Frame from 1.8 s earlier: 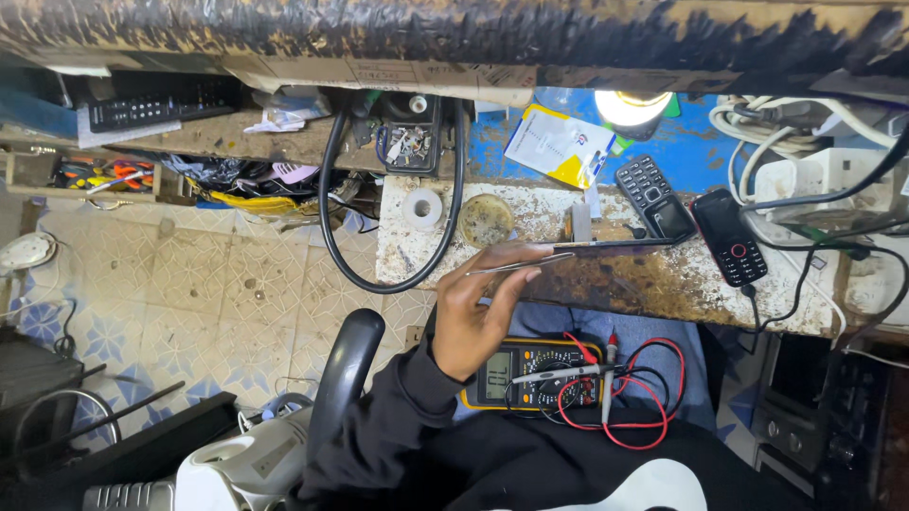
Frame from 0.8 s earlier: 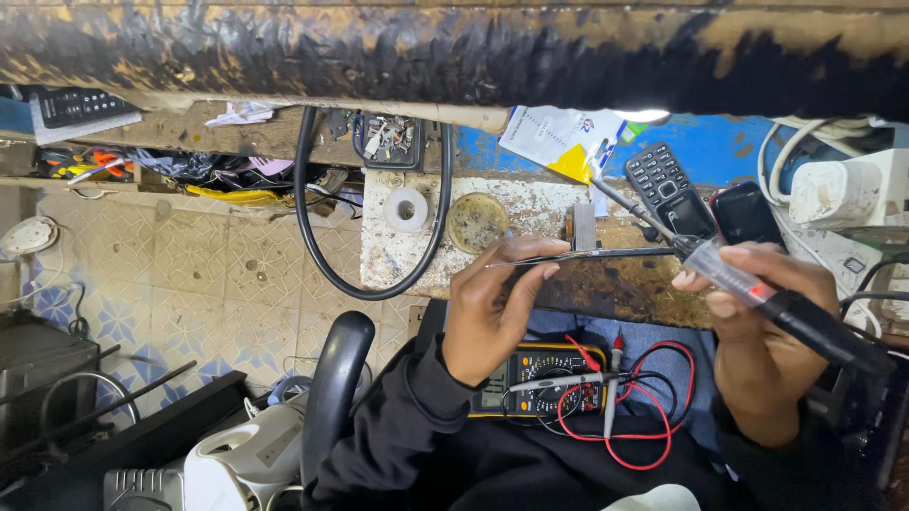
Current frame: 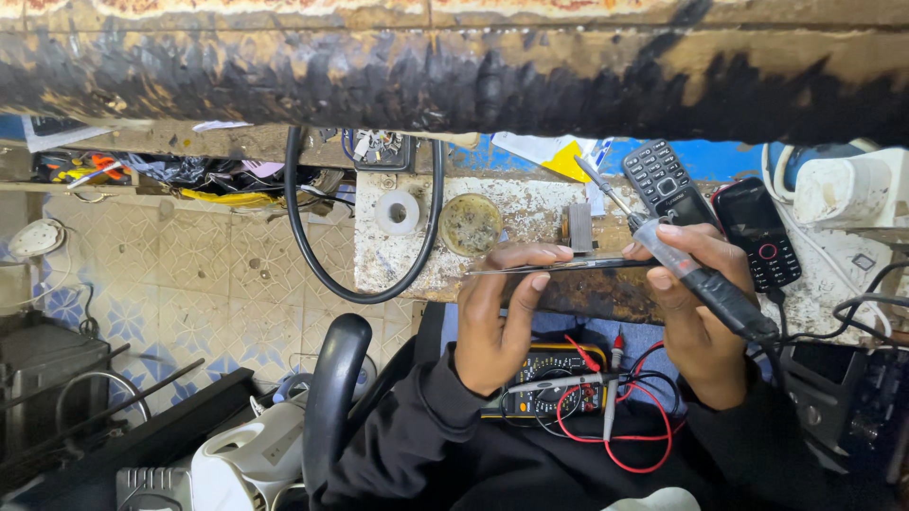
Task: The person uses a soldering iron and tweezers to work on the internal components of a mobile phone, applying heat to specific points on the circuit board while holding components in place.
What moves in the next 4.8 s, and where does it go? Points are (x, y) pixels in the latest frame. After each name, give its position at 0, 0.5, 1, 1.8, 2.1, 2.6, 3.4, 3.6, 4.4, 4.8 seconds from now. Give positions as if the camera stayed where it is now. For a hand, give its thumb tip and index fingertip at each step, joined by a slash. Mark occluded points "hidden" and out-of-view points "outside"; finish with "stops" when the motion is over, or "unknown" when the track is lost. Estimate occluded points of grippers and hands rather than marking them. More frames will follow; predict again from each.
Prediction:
soldering iron with black and clear handle: (670, 255) (667, 254) (675, 255) (753, 274) (768, 293) (749, 296) (741, 293) (738, 303) (719, 287) (715, 285)
right hand: (662, 275)/(665, 237) (657, 275)/(665, 241) (668, 278)/(676, 240) (757, 293)/(762, 256) (789, 300)/(781, 287) (765, 302)/(776, 289) (759, 294)/(765, 285) (757, 304)/(765, 292) (733, 287)/(742, 277) (730, 283)/(735, 277)

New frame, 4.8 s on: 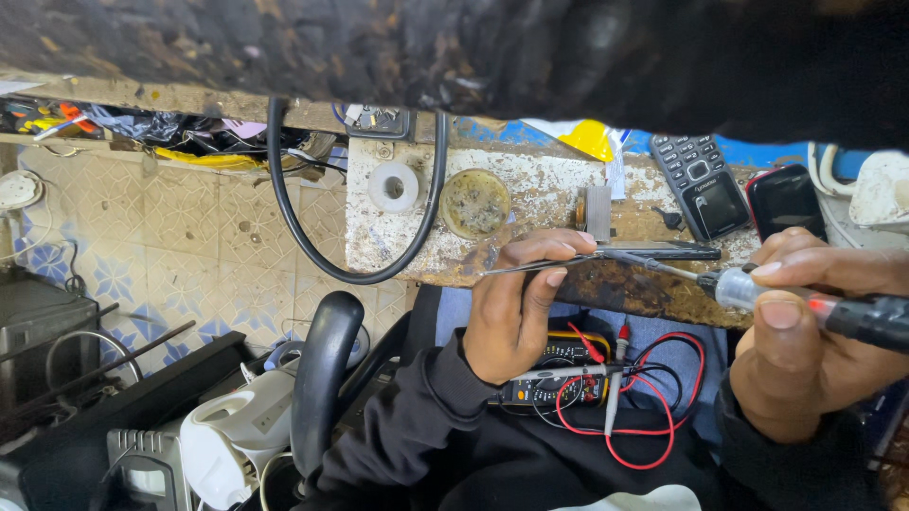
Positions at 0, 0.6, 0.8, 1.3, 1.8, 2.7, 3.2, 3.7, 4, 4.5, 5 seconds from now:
soldering iron with black and clear handle: (760, 294) (761, 293) (761, 295) (758, 296) (759, 295) (779, 299) (777, 299) (774, 298) (769, 295) (772, 297) (776, 299)
right hand: (783, 296)/(781, 285) (781, 299)/(784, 283) (778, 296)/(783, 284) (779, 297)/(781, 283) (778, 299)/(779, 284) (800, 303)/(804, 293) (795, 305)/(803, 292) (798, 306)/(799, 292) (795, 300)/(798, 289) (797, 303)/(799, 294) (802, 305)/(801, 290)

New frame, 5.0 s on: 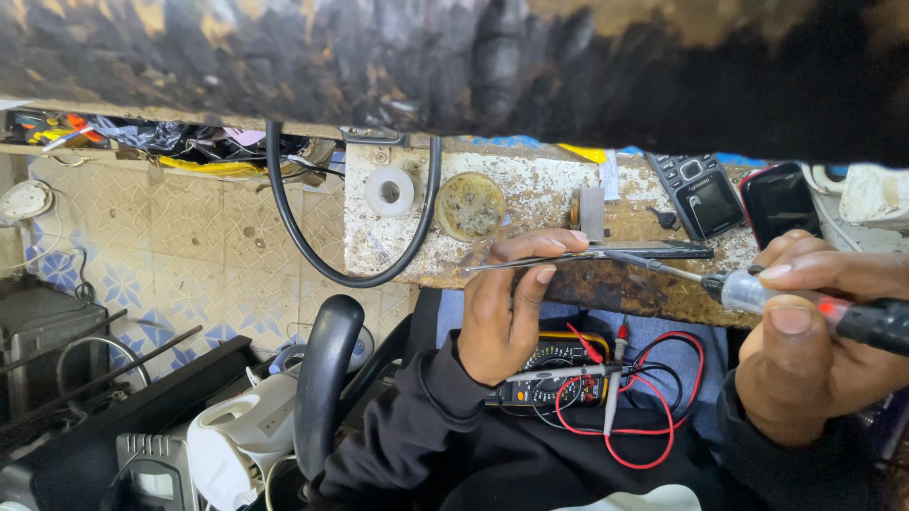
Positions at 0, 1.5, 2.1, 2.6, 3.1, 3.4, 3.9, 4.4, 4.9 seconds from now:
soldering iron with black and clear handle: (767, 297) (770, 297) (766, 295) (757, 292) (751, 288) stops
right hand: (792, 302)/(792, 287) (793, 302)/(794, 289) (789, 301)/(790, 287) (780, 295)/(779, 281) (778, 291)/(777, 275) stops

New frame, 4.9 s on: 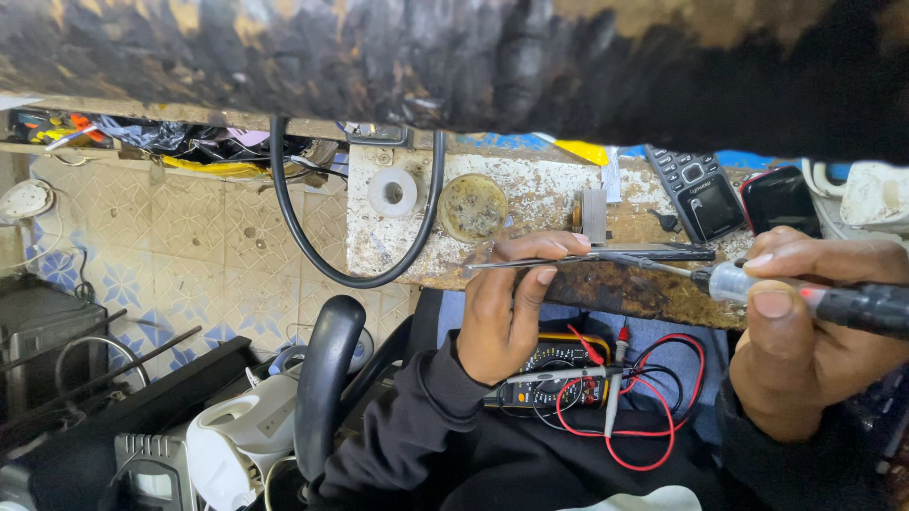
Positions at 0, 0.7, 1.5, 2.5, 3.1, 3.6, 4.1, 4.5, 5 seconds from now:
soldering iron with black and clear handle: (753, 287) (753, 258) (749, 252) (745, 264) stops
right hand: (775, 290)/(777, 272) (778, 248)/(767, 240) (772, 234)/(760, 231) (767, 251)/(761, 248) (767, 250)/(758, 243) stops

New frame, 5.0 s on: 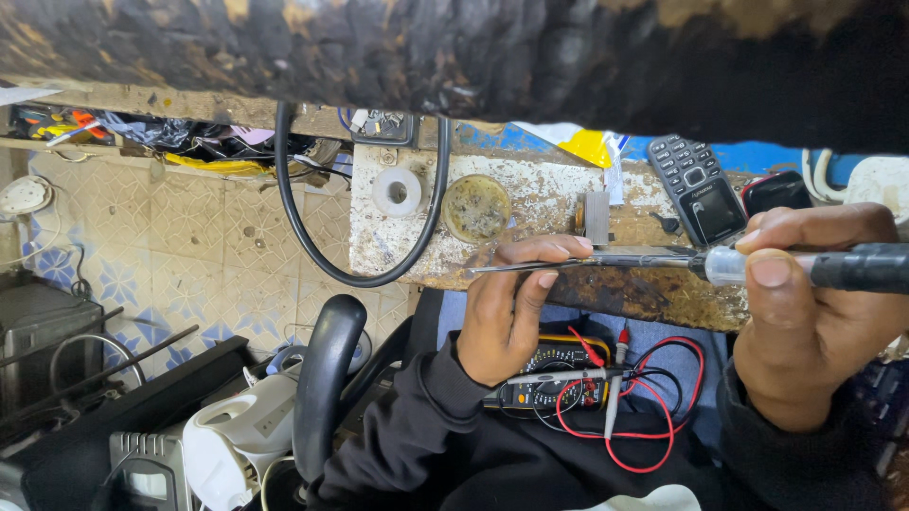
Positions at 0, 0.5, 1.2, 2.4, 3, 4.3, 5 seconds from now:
right hand: (771, 256)/(759, 247) (769, 255)/(759, 245) (771, 256)/(755, 247) (769, 255)/(757, 248) (775, 257)/(765, 256) (772, 292)/(777, 256) (775, 291)/(780, 260)

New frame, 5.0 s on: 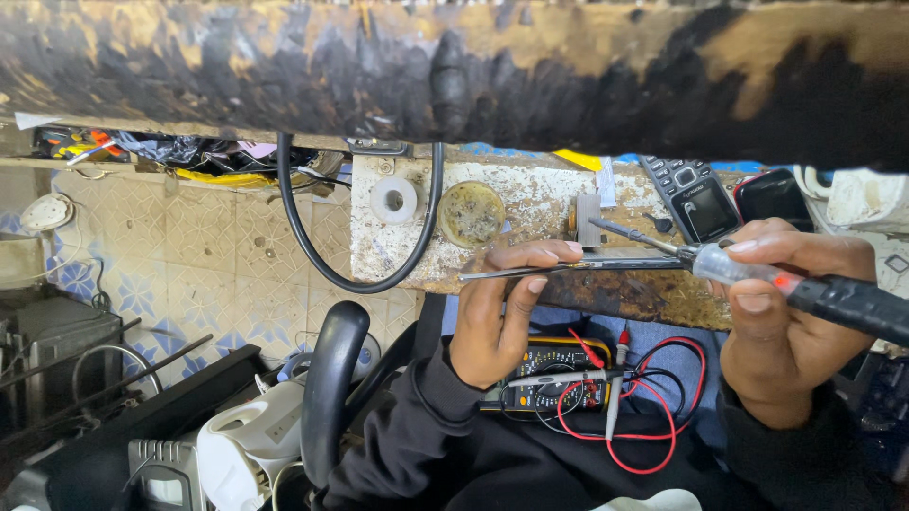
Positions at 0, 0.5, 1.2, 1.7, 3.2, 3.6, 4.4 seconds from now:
soldering iron with black and clear handle: (737, 271) (739, 274) (750, 285) (748, 285) (762, 285) (677, 271) (646, 271)
slim dark smartphone: (628, 260) (630, 260) (629, 257) (630, 257) (627, 262) (620, 262) (605, 265)
right hand: (752, 288)/(760, 257) (759, 291)/(765, 261) (781, 290)/(774, 293) (780, 291)/(769, 273) (785, 298)/(782, 270) (649, 292)/(664, 250) (618, 285)/(619, 263)

